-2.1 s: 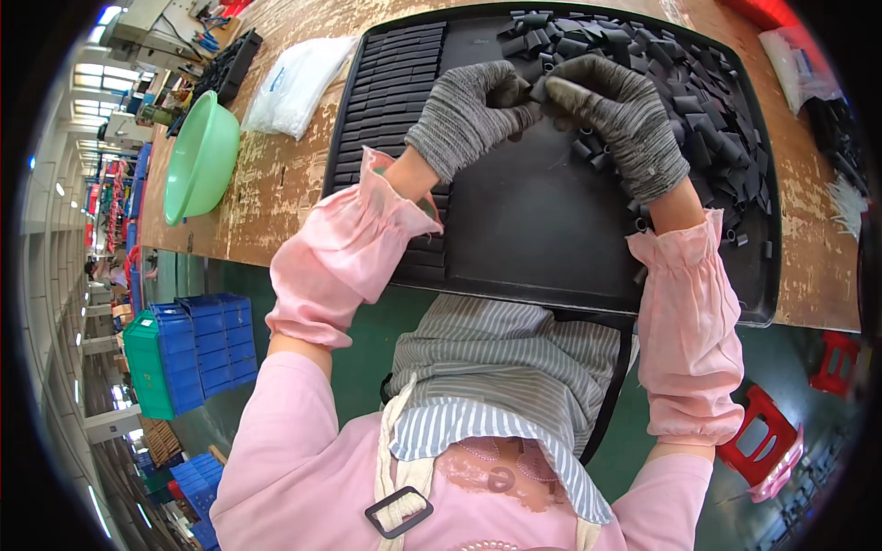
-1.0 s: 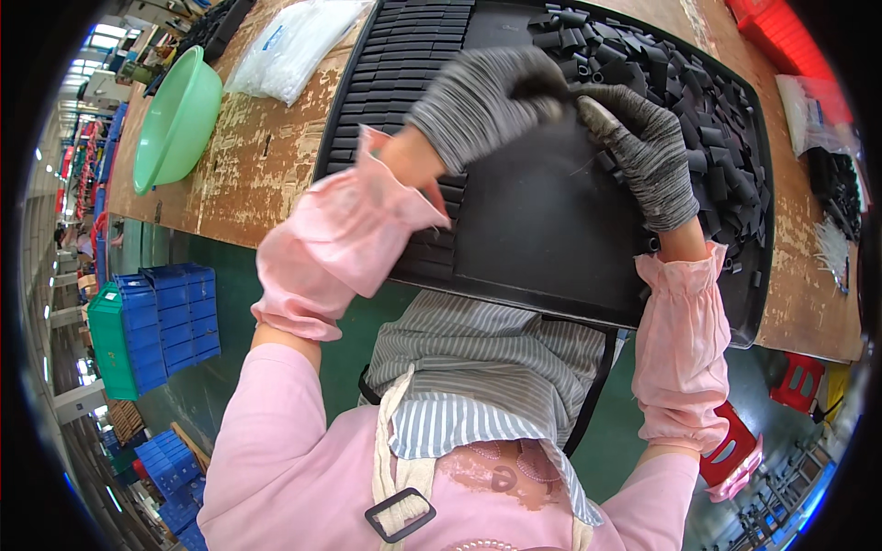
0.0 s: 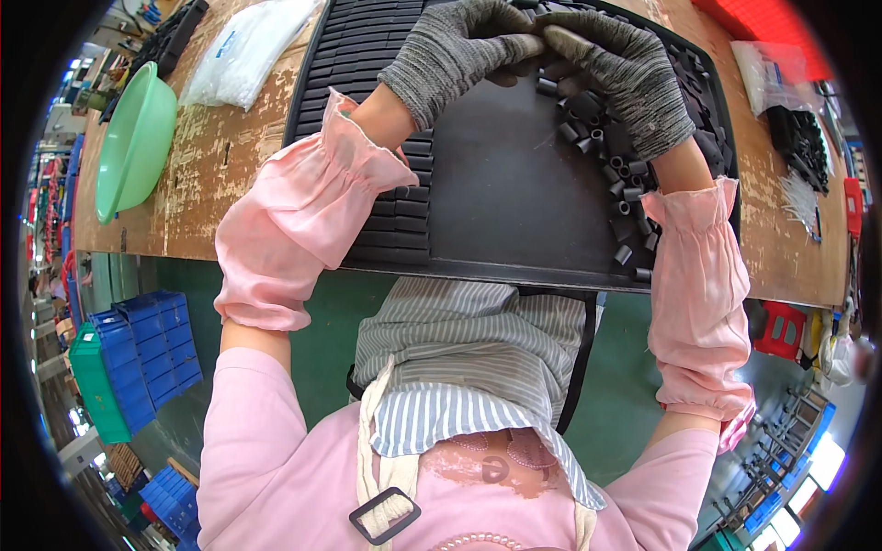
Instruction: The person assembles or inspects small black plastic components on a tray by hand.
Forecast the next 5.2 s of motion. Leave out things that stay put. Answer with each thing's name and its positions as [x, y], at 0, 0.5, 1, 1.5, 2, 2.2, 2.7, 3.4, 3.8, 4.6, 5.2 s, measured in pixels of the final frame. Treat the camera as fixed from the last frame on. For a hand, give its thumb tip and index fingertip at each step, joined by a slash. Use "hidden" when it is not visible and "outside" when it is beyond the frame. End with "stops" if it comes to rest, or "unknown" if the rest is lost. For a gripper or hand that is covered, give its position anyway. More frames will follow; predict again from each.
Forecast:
small black plastic tube: [539, 25] [525, 54] hidden hidden hidden hidden hidden hidden hidden hidden hidden
flat black plastic sleeve: [525, 43] [506, 63] hidden hidden hidden hidden hidden hidden hidden hidden hidden
small black plastic tube: hidden hidden hidden hidden hidden hidden hidden hidden hidden [534, 58] [509, 78]
flat black plastic sleeve: hidden hidden hidden hidden hidden hidden hidden hidden hidden [517, 74] [498, 82]
left hand: [532, 43]/[531, 38] [499, 78]/[486, 70] [465, 86]/[476, 63] [449, 83]/[458, 59] [426, 49]/[432, 29] [409, 18]/[416, 5] [440, 33]/[450, 20] [459, 28]/[465, 11] [489, 28]/[489, 11] [507, 95]/[497, 87] [504, 93]/[500, 71]
right hand: [557, 34]/[542, 22] [541, 75]/[538, 65] [503, 62]/[504, 49] [483, 78]/[493, 71] [489, 67]/[499, 57] [512, 60]/[526, 46] [572, 84]/[581, 73] [532, 53]/[526, 36] [564, 49]/[579, 42] [557, 60]/[544, 51] [521, 80]/[514, 74]

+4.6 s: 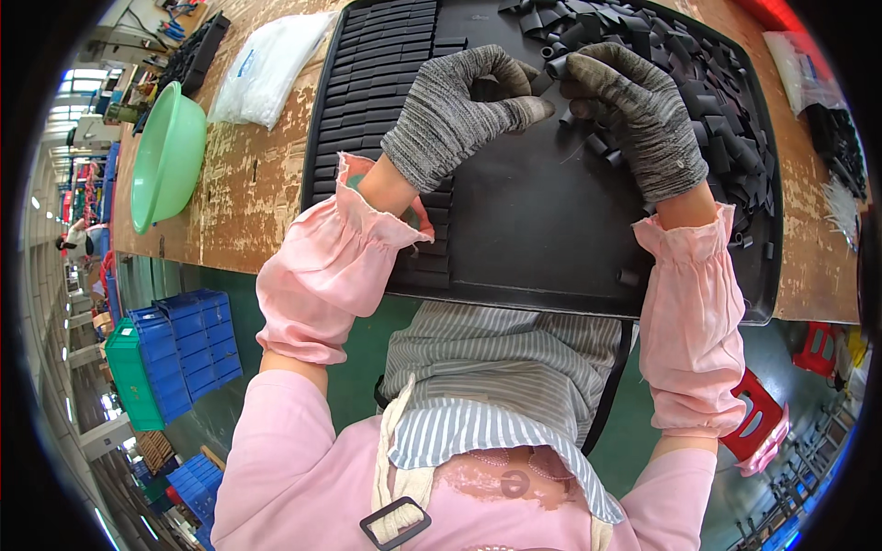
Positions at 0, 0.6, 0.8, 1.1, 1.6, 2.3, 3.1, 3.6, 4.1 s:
small black plastic tube: [557, 66] [533, 89] [497, 61] hidden hidden hidden hidden hidden hidden
flat black plastic sleeve: [540, 84] [521, 94] [488, 65] [447, 33] hidden hidden hidden hidden hidden
left hand: [531, 108]/[520, 100] [529, 106]/[523, 82] [501, 66]/[494, 46] [438, 30]/[440, 17] [461, 58]/[467, 38] [507, 28]/[521, 3] [568, 39]/[573, 23] [535, 71]/[526, 62] [529, 105]/[528, 93]
right hand: [582, 67]/[569, 57] [545, 92]/[539, 84] [558, 81]/[551, 66] [572, 129]/[562, 104] [576, 75]/[581, 56] [605, 33]/[611, 28] [627, 67]/[622, 62] [586, 69]/[578, 61] [566, 70]/[566, 60]

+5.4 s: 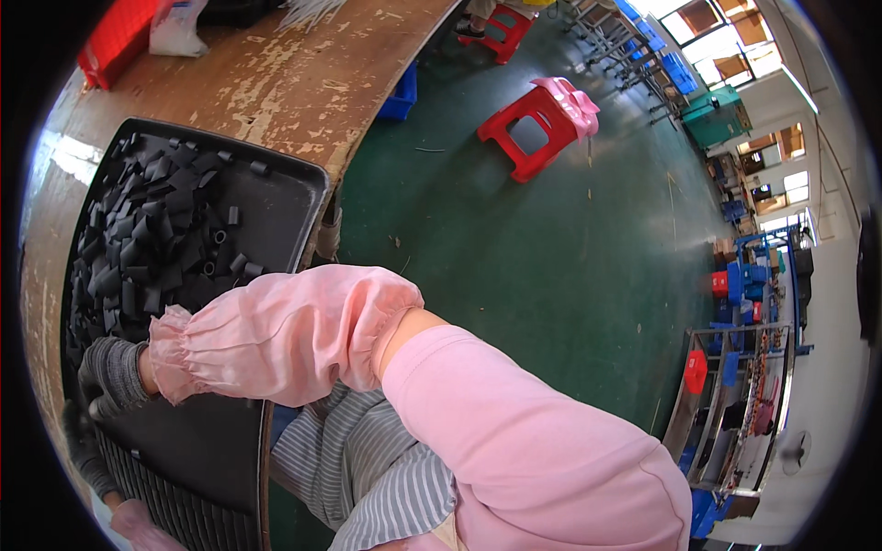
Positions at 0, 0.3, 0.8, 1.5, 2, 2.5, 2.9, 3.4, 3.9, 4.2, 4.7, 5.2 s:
left hand: [82, 438]/[77, 421] [80, 421]/[72, 403] [88, 437]/[81, 426] [108, 427]/[82, 407] [118, 434]/[89, 414] [142, 408]/[108, 379] [162, 397]/[132, 375] [165, 402]/[138, 381] [169, 406]/[144, 387] [148, 419]/[113, 384] [82, 359]/[73, 350] [119, 420]/[115, 413]
right hand: [100, 427]/[93, 412] [107, 425]/[102, 414] [104, 417]/[98, 405] [108, 417]/[102, 404] [165, 388]/[154, 379] [159, 371]/[152, 360] [153, 371]/[151, 360] [164, 389]/[151, 381] [88, 367]/[78, 353] [76, 293]/[75, 276] [80, 331]/[73, 317] [89, 373]/[89, 374]

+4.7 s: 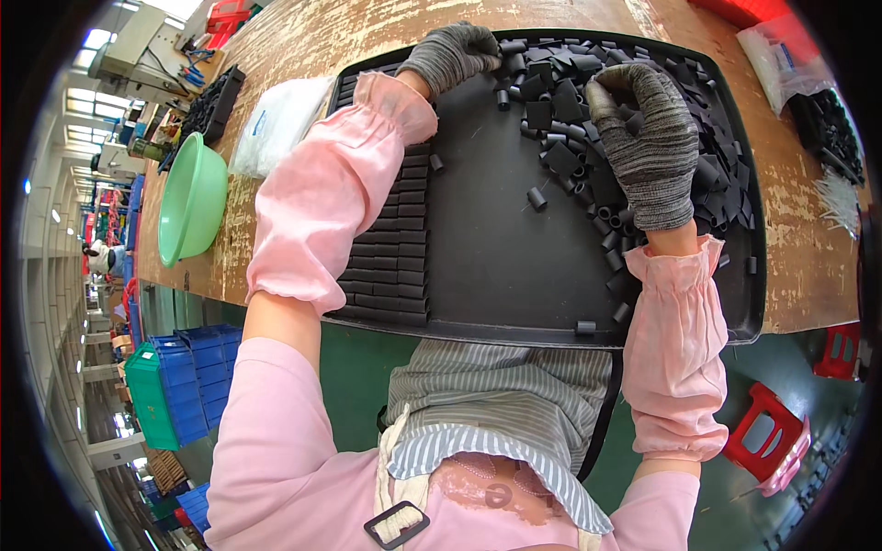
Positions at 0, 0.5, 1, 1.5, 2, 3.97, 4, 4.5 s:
small black plastic tube: hidden [538, 114] [540, 121] [529, 145] hidden hidden hidden hidden
flat black plastic sleeve: hidden [518, 132] [522, 145] [519, 152] hidden hidden hidden hidden
left hand: [496, 67]/[496, 52] [505, 151]/[506, 143] [510, 161]/[510, 149] [515, 171]/[516, 144] [417, 86]/[417, 68] [528, 114]/[536, 92] [528, 113]/[533, 92] [525, 169]/[523, 155]
right hand: [592, 91]/[604, 80] [562, 113]/[549, 107] [563, 117]/[547, 113] [532, 144]/[532, 138] [519, 156]/[517, 136] [588, 86]/[597, 67] [588, 85]/[597, 67] [565, 111]/[551, 102]

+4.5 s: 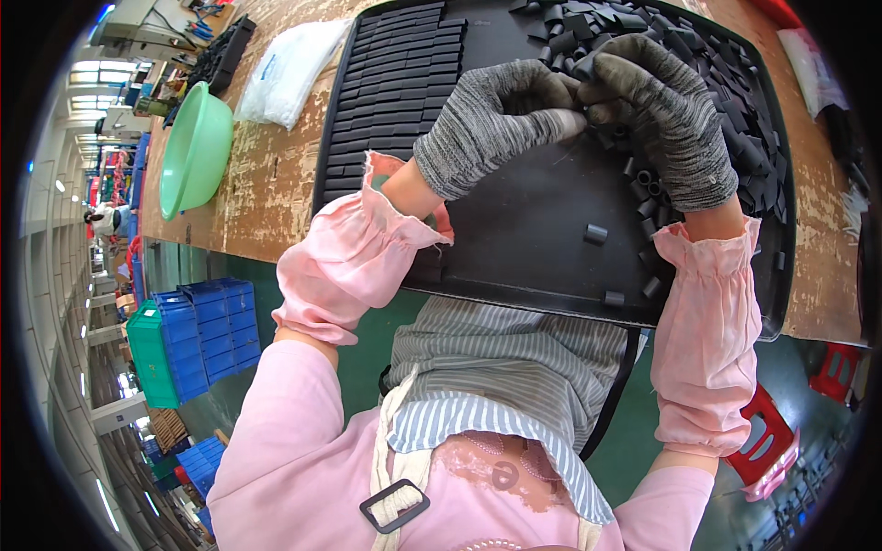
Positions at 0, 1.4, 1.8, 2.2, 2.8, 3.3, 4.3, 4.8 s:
flat black plastic sleeve: hidden [581, 204] [560, 137] [574, 106] [583, 102] [577, 101] [568, 100] [576, 97]
small black plastic tube: hidden hidden [597, 55] [584, 81] [588, 82] hidden hidden hidden
left hand: [568, 120]/[565, 104] [568, 200]/[589, 178] [575, 164]/[570, 140] [579, 143]/[566, 125] [579, 135]/[567, 108] [583, 136]/[556, 94] [559, 108]/[538, 96] [573, 129]/[556, 101]
right hand: [618, 63]/[600, 53] [616, 52]/[608, 52] [629, 60]/[619, 58] [608, 76]/[594, 71] [616, 79]/[597, 69] [593, 116]/[583, 78] [583, 85]/[564, 121] [591, 86]/[578, 114]

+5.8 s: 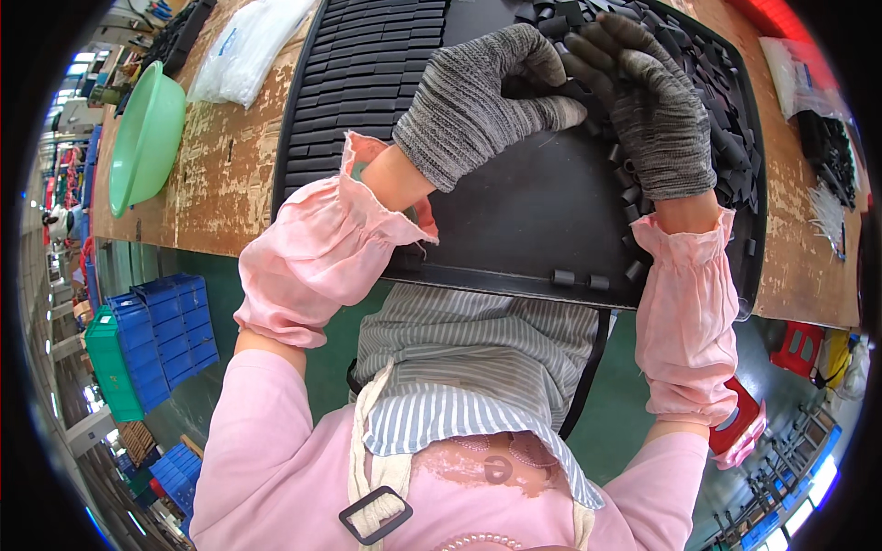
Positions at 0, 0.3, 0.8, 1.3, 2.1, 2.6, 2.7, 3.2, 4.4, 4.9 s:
flat black plastic sleeve: [571, 90] [573, 87] [556, 70] hidden hidden hidden hidden hidden hidden hidden
left hand: [568, 116]/[552, 78] [576, 117]/[560, 86] [563, 96]/[546, 63] [505, 46]/[496, 24] [461, 6]/outside [458, 3]/outside [455, 1]/outside [522, 135]/[518, 97] [573, 106]/[576, 75] [568, 82]/[569, 48]
right hand: [630, 51]/[591, 19] [607, 67]/[573, 30] [575, 73]/[581, 43] [559, 76]/[559, 56] [565, 110]/[560, 95] [560, 119]/[559, 104] [557, 120]/[555, 105] [576, 78]/[576, 65] [615, 58]/[619, 47] [675, 31]/[677, 22]

